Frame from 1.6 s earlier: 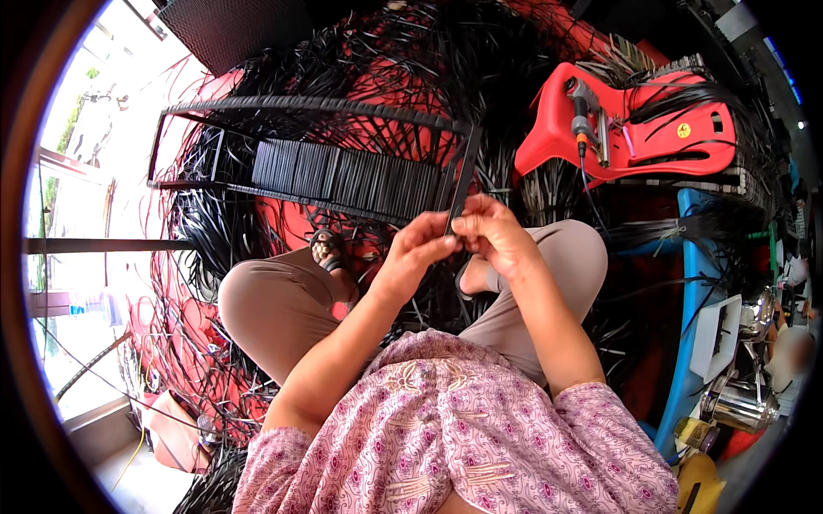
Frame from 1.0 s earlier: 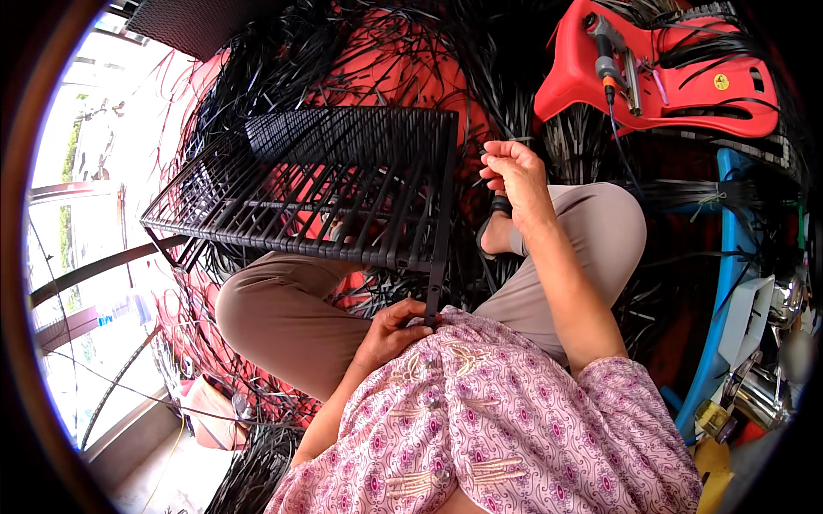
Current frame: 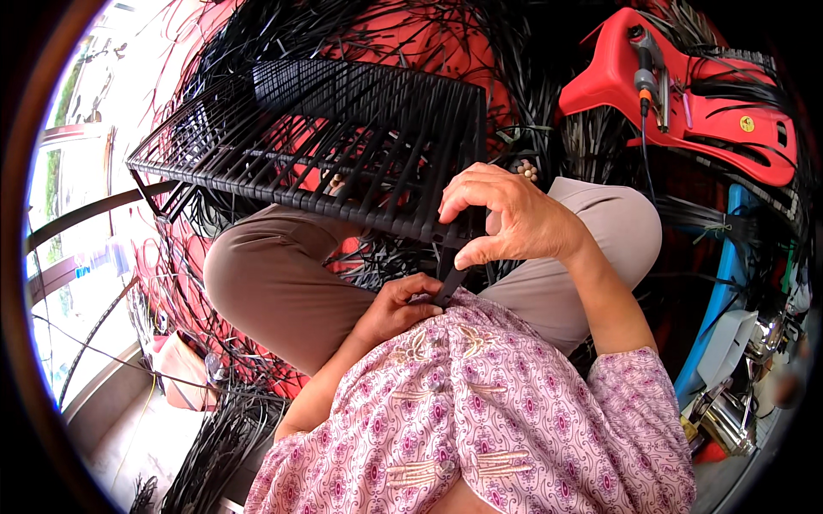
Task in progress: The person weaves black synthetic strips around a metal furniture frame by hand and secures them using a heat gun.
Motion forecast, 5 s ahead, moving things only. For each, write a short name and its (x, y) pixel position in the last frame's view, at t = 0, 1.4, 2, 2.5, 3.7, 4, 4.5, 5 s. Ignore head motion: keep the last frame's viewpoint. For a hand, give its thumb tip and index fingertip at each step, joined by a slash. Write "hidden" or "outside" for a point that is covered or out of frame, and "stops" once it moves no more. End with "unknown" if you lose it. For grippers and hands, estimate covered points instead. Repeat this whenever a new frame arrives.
black woven metal furniture frame: (328, 154) (312, 152) (313, 145) (313, 145) (326, 139) (320, 141) (288, 136) (287, 144)
long black synthetic strip: hidden hidden hidden hidden hidden hidden (473, 105) (612, 259)
left hand: (440, 313)/(446, 296) (444, 310)/(451, 292) (445, 310)/(452, 291) (446, 308)/(453, 289) (431, 253)/(428, 219) (423, 213)/(436, 192) (329, 150)/(357, 147) (409, 181)/(422, 182)
right hand: (462, 266)/(456, 219) (451, 247)/(448, 200) (451, 248)/(455, 203) (450, 243)/(461, 209) (473, 240)/(472, 196) (481, 233)/(486, 201) (523, 72)/(501, 67) unknown

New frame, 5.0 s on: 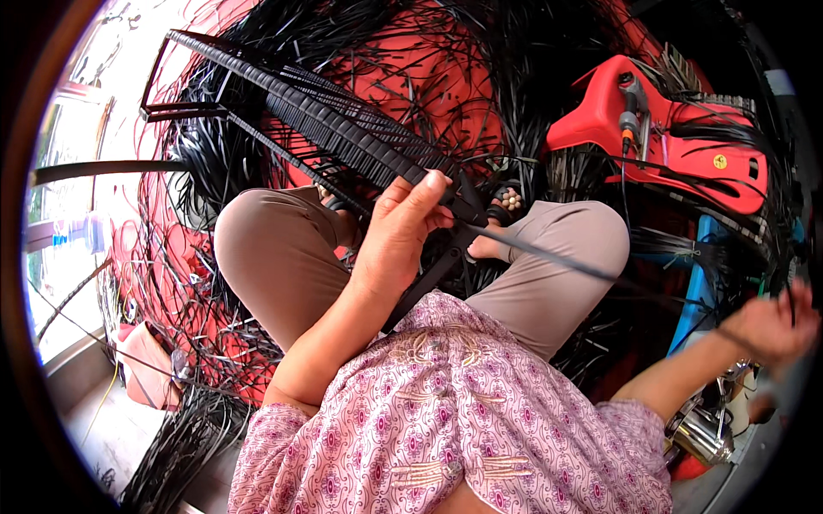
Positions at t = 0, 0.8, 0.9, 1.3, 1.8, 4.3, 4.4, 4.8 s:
black woven metal furniture frame: (328, 128) (327, 146) (318, 150) (314, 156) (301, 160) (316, 178) (315, 182) (305, 177)
long black synthetic strip: (592, 272) (475, 356) (467, 353) (474, 350) (450, 375) hidden (507, 260) (454, 260)
left hand: (435, 180)/(443, 184) (420, 244)/(425, 240) (415, 237)/(425, 236) (411, 263)/(428, 259) (441, 321)/(427, 319) (385, 275)/(400, 250) stops
right hand: (808, 319)/(811, 292) (452, 240)/(439, 234) (435, 250)/(420, 242) (444, 250)/(457, 241) (434, 271)/(455, 262) unknown

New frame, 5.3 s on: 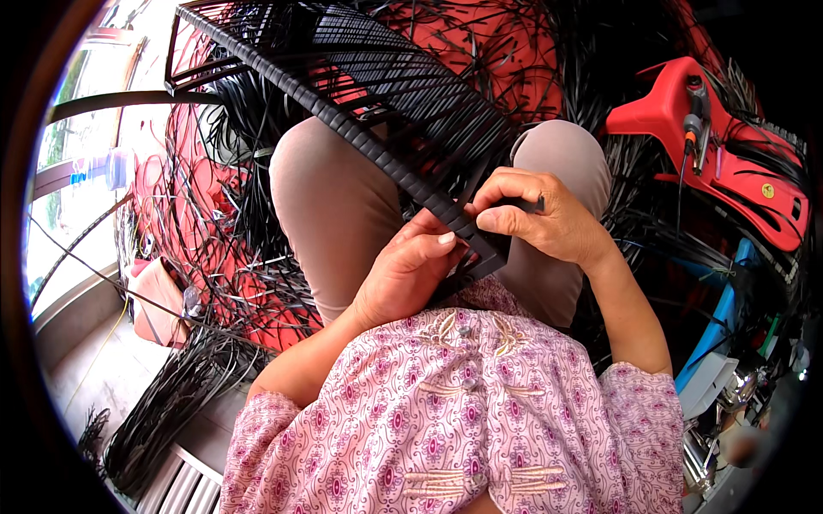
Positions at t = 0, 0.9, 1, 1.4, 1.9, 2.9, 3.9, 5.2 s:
black woven metal furniture frame: (373, 103) (372, 112) (370, 112) (370, 109) (375, 104) (380, 91) (440, 100) (417, 125)
long black synthetic strip: (521, 204) (535, 228) (536, 227) (534, 221) (529, 250) (534, 279) (579, 251) (544, 261)
left hand: (444, 236)/(466, 207) (456, 242)/(475, 207) (458, 244)/(476, 208) (462, 246)/(478, 210) (463, 244)/(475, 215) (472, 239)/(466, 209) (457, 239)/(451, 205) (451, 256)/(438, 215)
right hand: (483, 218)/(487, 219) (491, 243)/(496, 235) (492, 242)/(497, 235) (490, 237)/(494, 226) (485, 243)/(498, 226) (490, 248)/(501, 225) (635, 290)/(636, 265) unknown

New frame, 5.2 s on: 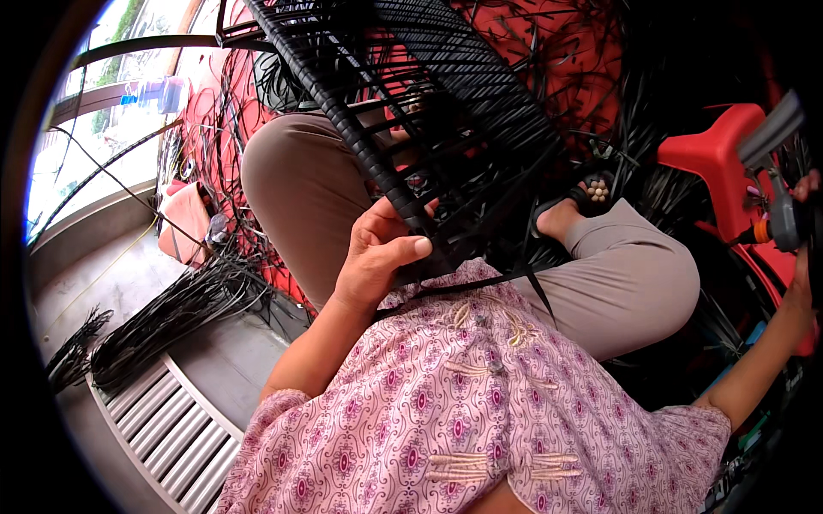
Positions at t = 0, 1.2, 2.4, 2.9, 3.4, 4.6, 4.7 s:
black woven metal furniture frame: (418, 109) (402, 117) (398, 117) (396, 112) (423, 100) (438, 83) (437, 84)
long black synthetic strip: (514, 275) (486, 193) hidden (426, 288) (426, 288) (494, 226) (493, 226)
gray pneumatic staple gun: hidden (571, 239) (549, 237) (532, 240) (742, 130) (750, 174) (750, 174)
left hand: (423, 245)/(424, 201) (426, 254)/(423, 202) (314, 118)/(355, 105) (326, 111)/(347, 107) (353, 102)/(374, 98) (369, 102)/(351, 88) (369, 101)/(351, 88)

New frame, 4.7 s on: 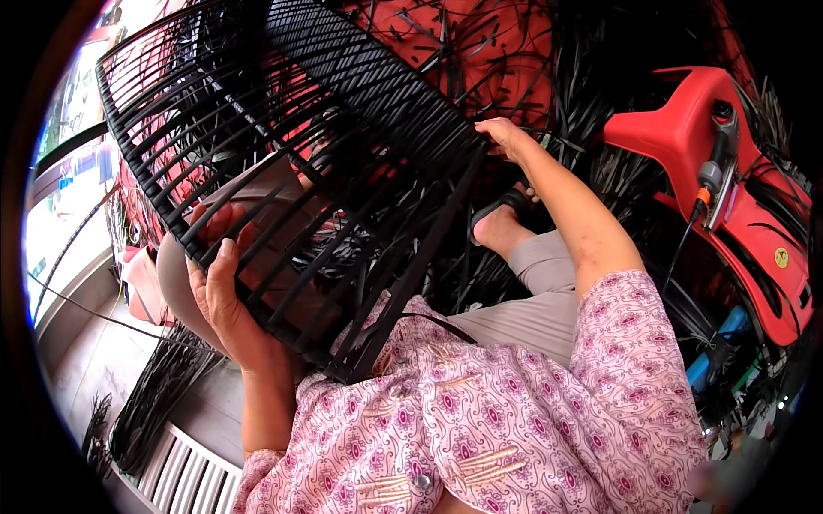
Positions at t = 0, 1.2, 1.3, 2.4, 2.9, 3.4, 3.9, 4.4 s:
black woven metal furniture frame: (296, 167) (298, 166) (298, 166) (316, 202) (371, 116) (475, 48) (510, 75) (520, 91)
long black synthetic strip: (431, 244) (432, 250) (432, 250) (514, 341) (553, 324) (644, 282) (677, 241) (677, 248)
left hand: (219, 238)/(208, 206) (218, 236)/(201, 209) (219, 236)/(202, 209) (311, 54)/(288, 76) (266, 97)/(285, 92) (390, 157)/(391, 150) (440, 172)/(446, 171) (434, 176)/(438, 175)
right hand: (473, 125)/(471, 130) (479, 130)/(478, 132) (479, 129)/(478, 132) (445, 275)/(447, 234) (550, 145)/(562, 128) (684, 45)/(673, 42) (692, 35)/(682, 33) (695, 35)/(681, 31)

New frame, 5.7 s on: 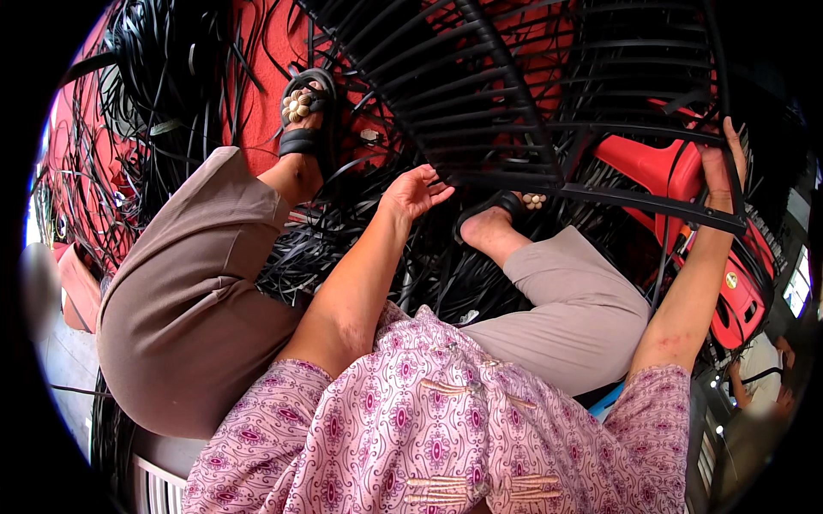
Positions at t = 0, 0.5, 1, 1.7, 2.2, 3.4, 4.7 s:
black woven metal furniture frame: (534, 90) (532, 94) (533, 92) outside outside (333, 49) (284, 162)
long black synthetic strip: (662, 263) (662, 267) (661, 267) (608, 269) hidden (530, 362) (499, 471)
left hand: (434, 169)/(430, 169) (435, 167)/(438, 164) (436, 165)/(443, 157) (412, 164)/(414, 165) (432, 151)/(437, 168) (444, 376)/(432, 358) unknown
right hand: (727, 122)/(720, 113) (726, 120)/(719, 111) (726, 121)/(717, 110) (716, 151)/(704, 143) (668, 170)/(662, 142) (577, 263)/(582, 254) (629, 394)/(638, 386)

